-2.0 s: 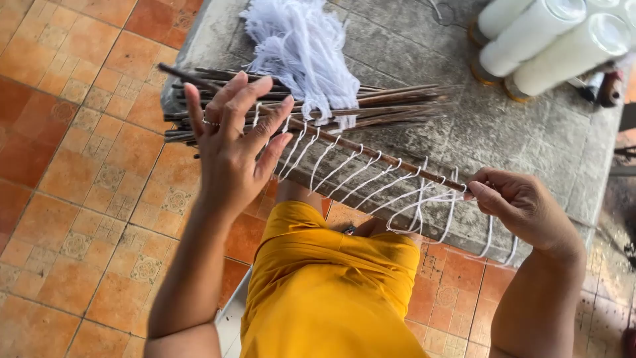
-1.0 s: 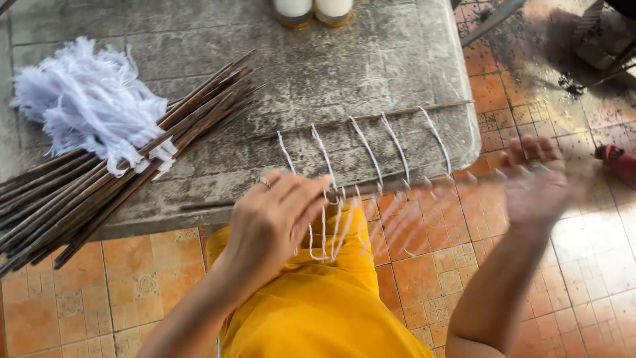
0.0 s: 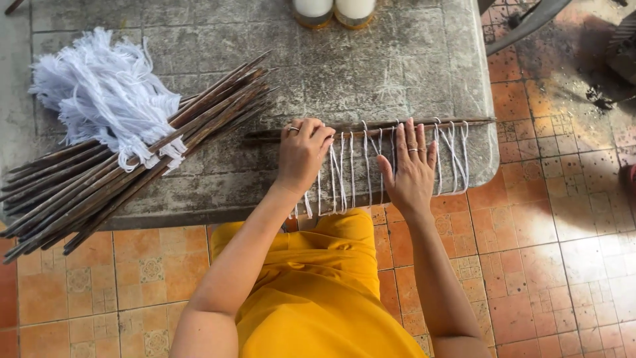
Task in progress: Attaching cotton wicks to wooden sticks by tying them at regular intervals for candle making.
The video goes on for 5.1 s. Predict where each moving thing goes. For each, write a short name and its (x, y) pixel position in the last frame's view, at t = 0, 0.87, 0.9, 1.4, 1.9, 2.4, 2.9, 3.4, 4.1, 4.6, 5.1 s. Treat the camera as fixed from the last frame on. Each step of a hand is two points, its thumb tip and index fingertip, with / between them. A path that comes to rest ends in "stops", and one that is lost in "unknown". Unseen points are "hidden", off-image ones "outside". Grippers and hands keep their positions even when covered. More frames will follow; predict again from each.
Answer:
wooden stick with tied cotton wicks: hidden hidden hidden hidden hidden hidden (110, 154) (36, 67) (71, 135) (102, 135) (101, 140)
left hand: (331, 139)/(331, 133) (319, 151)/(326, 136) (321, 150)/(329, 136) (365, 156)/(370, 136) (414, 155)/(418, 132) (271, 164)/(274, 153) (95, 180)/(81, 179) (56, 208)/(41, 200) (272, 224)/(274, 245) (222, 203)/(223, 190) (210, 194)/(220, 191)
right hand: (377, 158)/(399, 128) (345, 189)/(353, 158) (347, 189)/(355, 159) (350, 195)/(363, 163) (352, 199)/(363, 169) (336, 187)/(344, 158) (170, 156)/(146, 134) (179, 125)/(167, 113) (238, 195)/(233, 174) (244, 193)/(241, 187) (244, 193)/(239, 190)

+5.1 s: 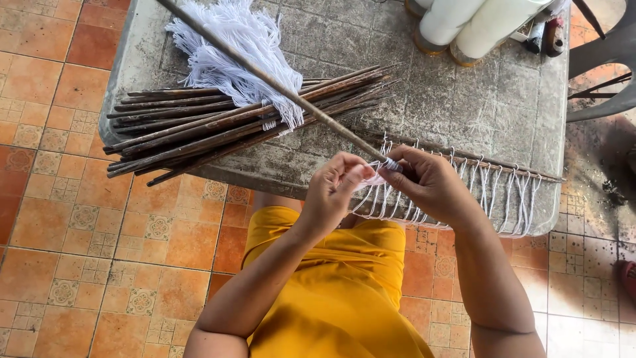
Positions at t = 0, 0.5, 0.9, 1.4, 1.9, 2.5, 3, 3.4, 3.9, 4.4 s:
wooden stick with tied cotton wicks: (288, 94) (283, 99) (294, 120) (303, 132) (322, 146) (330, 138) (299, 111) (301, 109) (296, 113) (284, 120)
left hand: (365, 169)/(368, 170) (375, 184)/(377, 180) (332, 157)/(348, 162) (334, 174)/(311, 147) (240, 127)/(256, 141) (234, 139)/(259, 144) (355, 219)/(355, 214) (377, 190)/(379, 187) (365, 192)/(368, 177) (359, 182)/(363, 178)
right hand: (388, 178)/(382, 174) (387, 179)/(390, 184) (396, 187)/(398, 193) (400, 199)/(401, 203) (418, 211)/(414, 206) (424, 212)/(418, 204) (398, 195)/(396, 192) (399, 195)/(396, 192) (398, 193)/(395, 189) (392, 195)/(391, 191)

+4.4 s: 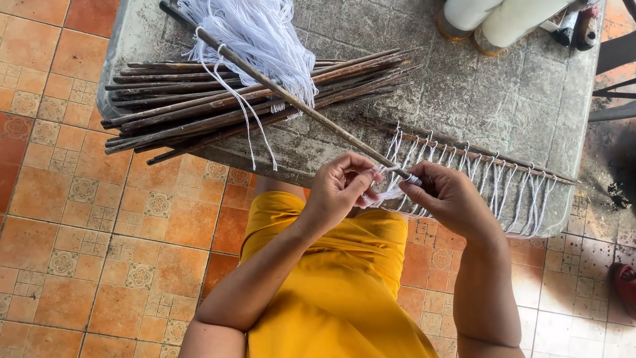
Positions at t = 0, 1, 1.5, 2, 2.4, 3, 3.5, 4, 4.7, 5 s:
wooden stick with tied cotton wicks: (295, 102) (298, 100) (313, 123) (329, 106) (314, 92) (294, 103) (300, 99) (300, 91) (300, 90) (292, 100)
left hand: (372, 175)/(377, 170) (370, 175)/(354, 142) (276, 128)/(287, 118) (251, 142)/(268, 147) (311, 218)/(303, 219) (377, 179)/(382, 181) (370, 172)/(372, 185) (374, 174)/(378, 175) (378, 184)/(379, 183) (314, 146)/(328, 163)
right hand: (405, 189)/(404, 185) (401, 186)/(399, 183) (412, 198)/(409, 200) (426, 201)/(422, 190) (413, 192)/(408, 183) (397, 192)/(396, 187) (396, 190)/(397, 182) (398, 184)/(397, 180) (387, 187)/(386, 179) (394, 192)/(394, 187)

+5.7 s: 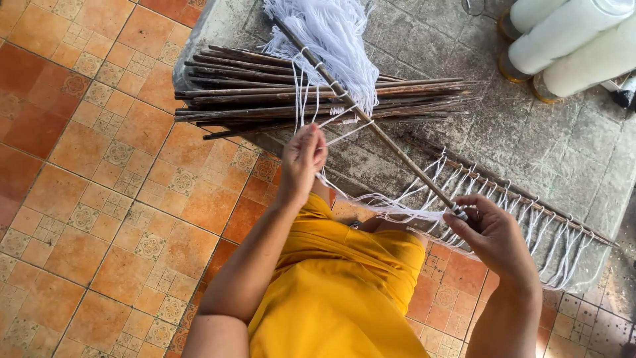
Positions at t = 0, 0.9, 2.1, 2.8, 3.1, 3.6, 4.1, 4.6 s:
wooden stick with tied cotton wicks: (368, 121) (363, 107) (352, 110) (410, 98) (363, 109) (383, 96) (376, 98) (364, 99)
left hand: (315, 133)/(324, 151) (417, 193)/(430, 194) (355, 148)/(365, 134) (261, 150)/(257, 139) (417, 189)/(420, 164) (431, 205)/(431, 198) (422, 192)/(420, 191) (376, 146)/(380, 149)
right hand: (450, 226)/(450, 211) (436, 214)/(437, 210) (432, 213)/(432, 201) (456, 201)/(460, 190) (433, 211)/(433, 197) (442, 201)/(445, 197) (437, 202)/(438, 200) (437, 202)/(435, 205)

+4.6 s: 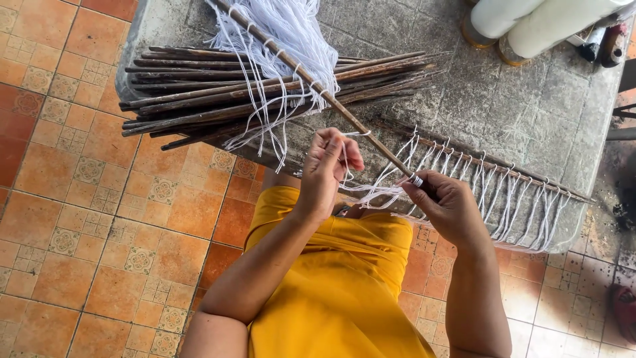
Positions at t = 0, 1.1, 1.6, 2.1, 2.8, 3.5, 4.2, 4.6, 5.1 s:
wooden stick with tied cotton wicks: (318, 88) (324, 91) (336, 85) (326, 91) (329, 90) (329, 89) (323, 90) (316, 90) (304, 92)
left hand: (336, 138)/(342, 140) (335, 132)/(343, 125) (362, 168)/(369, 159) (339, 138)/(345, 132) (354, 162)/(357, 151) (349, 148)/(358, 141) (381, 168)/(384, 169) (391, 187)/(388, 180) (373, 168)/(378, 173)
right hand: (406, 189)/(405, 191) (404, 192)/(404, 187) (412, 187)/(412, 180) (407, 197)/(408, 188) (412, 194)/(413, 187) (412, 190)/(413, 183) (410, 192)/(412, 183) (406, 193)/(408, 184) (405, 194)/(407, 187)

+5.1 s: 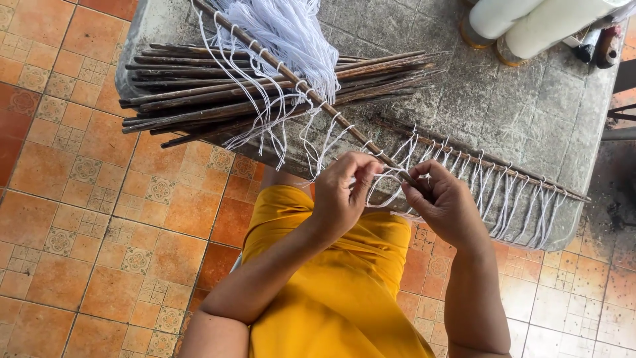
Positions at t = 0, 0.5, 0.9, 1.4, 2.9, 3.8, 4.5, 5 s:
wooden stick with tied cotton wicks: (306, 89) (332, 69) (335, 64) (319, 84) (359, 75) (356, 116) stops
left hand: (376, 165)/(381, 170) (333, 181)/(333, 182) (329, 195)/(330, 196) (405, 189)/(414, 155) (319, 248)/(310, 255) (304, 146)/(285, 104) (327, 166)/(314, 130) (304, 144)/(271, 105)
right hand: (407, 191)/(408, 185) (458, 175)/(458, 170) (489, 170)/(475, 165) (473, 176)/(460, 174) (554, 184)/(541, 176) (514, 196)/(500, 192) (511, 196)/(497, 189) (508, 196)/(494, 186)

